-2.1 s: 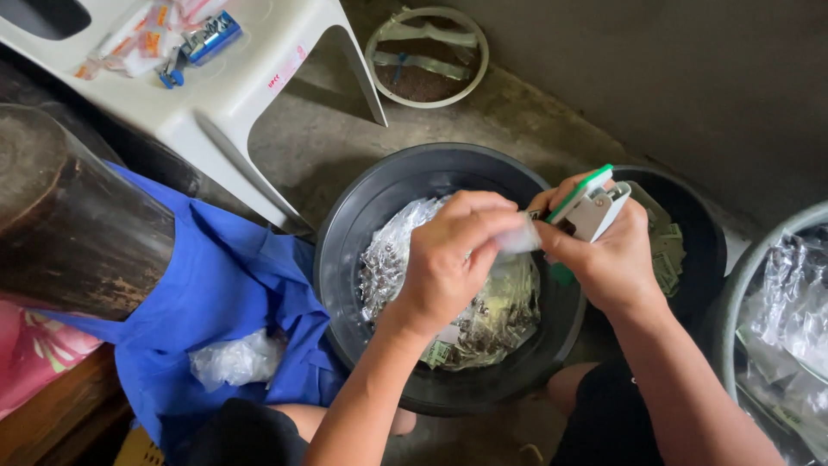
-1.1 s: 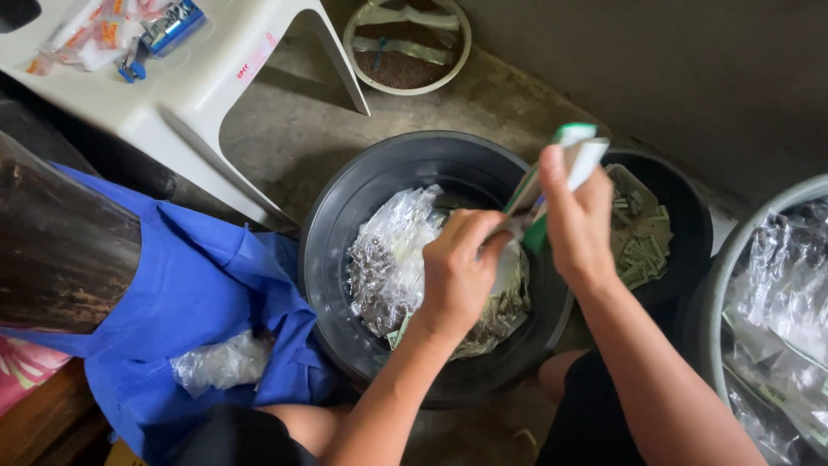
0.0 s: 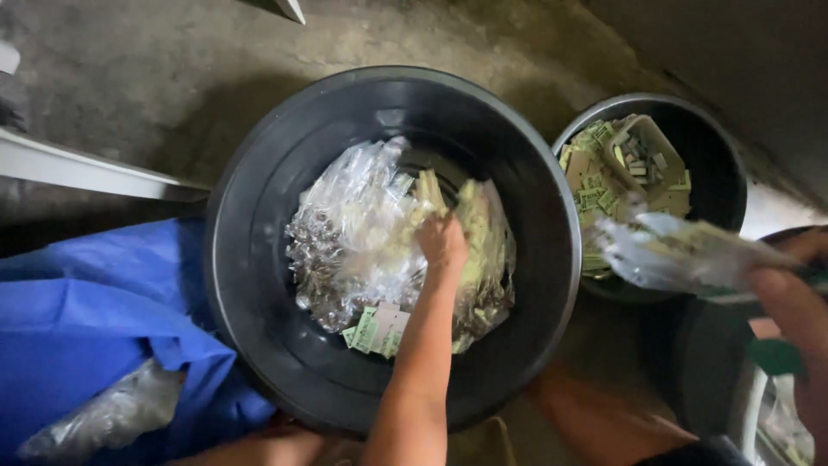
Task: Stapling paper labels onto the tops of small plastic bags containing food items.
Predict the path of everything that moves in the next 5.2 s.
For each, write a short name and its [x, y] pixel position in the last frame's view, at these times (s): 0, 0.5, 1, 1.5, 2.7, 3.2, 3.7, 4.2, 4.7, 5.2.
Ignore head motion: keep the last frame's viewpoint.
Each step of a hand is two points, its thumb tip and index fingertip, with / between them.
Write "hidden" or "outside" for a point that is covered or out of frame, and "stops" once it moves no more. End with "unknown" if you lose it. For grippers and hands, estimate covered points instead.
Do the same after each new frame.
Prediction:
green and white stapler: [783, 311] [613, 252] [676, 302] [708, 348] [713, 242] [755, 286] [647, 237] [665, 243] [695, 254] [691, 223]
bunch of small plastic bags with paper label: [679, 255] [550, 278] [503, 305] [511, 417] [571, 248] [632, 251] [543, 265] [508, 255] [533, 263] [581, 241]
small clear plastic food bag: hidden [475, 188] [492, 259] hidden hidden hidden hidden hidden hidden hidden
small clear plastic food bag: hidden hidden hidden hidden hidden hidden [377, 199] [408, 137] [589, 234] [432, 167]
left hand: [455, 225]/[452, 221] [454, 200]/[431, 221] [508, 425]/[427, 333] outside [513, 245]/[519, 213] [413, 269]/[417, 269] [392, 214]/[382, 221] [370, 99]/[338, 116] [502, 152]/[472, 142] [385, 106]/[368, 62]
right hand: [760, 271]/[772, 266] [589, 276]/[618, 260] [579, 292]/[626, 290] [570, 342]/[619, 343] [618, 256]/[675, 241] [642, 247]/[630, 232] [594, 259]/[620, 237] [578, 263]/[623, 242] [609, 269]/[658, 248] [622, 255]/[669, 231]

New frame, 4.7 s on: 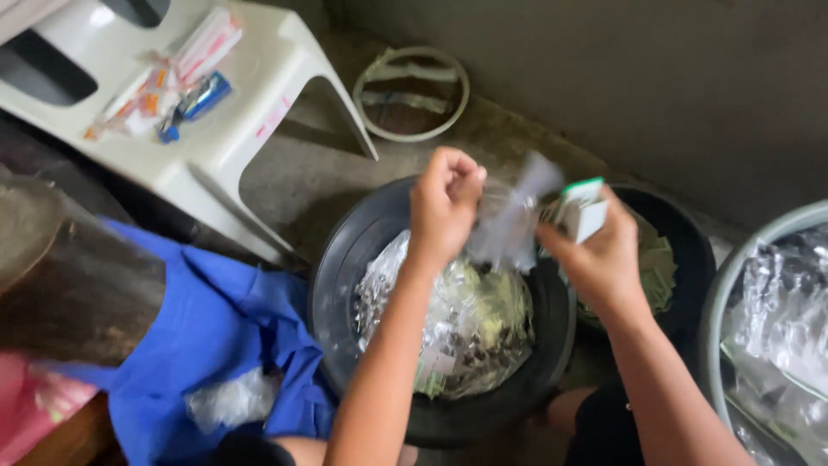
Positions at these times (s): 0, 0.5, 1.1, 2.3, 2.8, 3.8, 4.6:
green and white stapler: [581, 212] [594, 211] [558, 209] [587, 209] [557, 205] [541, 225] [539, 242]
bunch of small plastic bags with paper label: [505, 230] [539, 231] [492, 243] [481, 269] [502, 288] [524, 311] [482, 273]
small clear plastic food bag: [520, 201] [450, 191] [496, 205] hidden hidden hidden hidden
left hand: [474, 167]/[462, 165] [427, 163]/[419, 146] [510, 276]/[479, 225] [492, 254]/[478, 248] [496, 266]/[483, 258] [545, 304]/[515, 277] [474, 259]/[468, 245]
right hand: [544, 228]/[563, 212] [564, 236]/[584, 217] [516, 226]/[535, 209] [543, 191]/[552, 198] [534, 182]/[547, 213] [505, 210]/[531, 240] [499, 266]/[518, 250]

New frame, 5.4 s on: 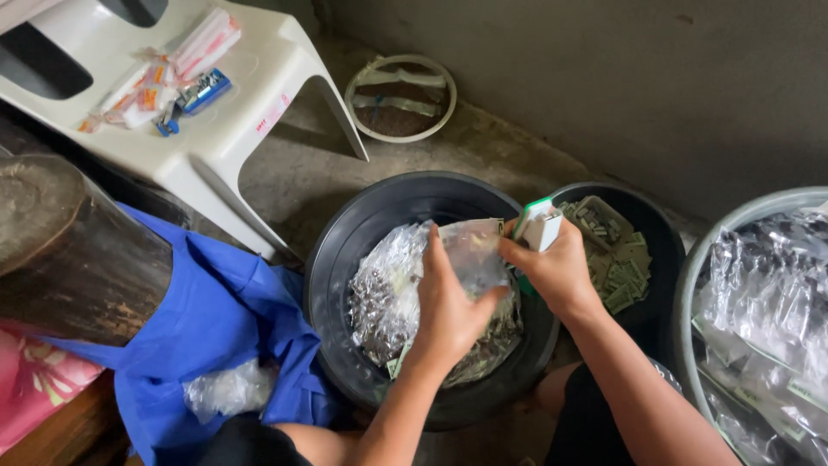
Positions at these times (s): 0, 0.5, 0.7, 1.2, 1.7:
green and white stapler: [537, 228] [511, 233] [516, 229] [512, 239] [691, 246]
bunch of small plastic bags with paper label: [474, 255] [467, 264] [444, 263] [489, 303] [596, 311]
left hand: [498, 282]/[431, 222] [452, 263]/[449, 249] [428, 231]/[423, 201] [474, 284]/[464, 223] [494, 385]/[496, 370]
right hand: [492, 243]/[509, 229] [499, 244]/[511, 230] [491, 249]/[510, 236] [488, 269]/[513, 243] [673, 264]/[690, 242]

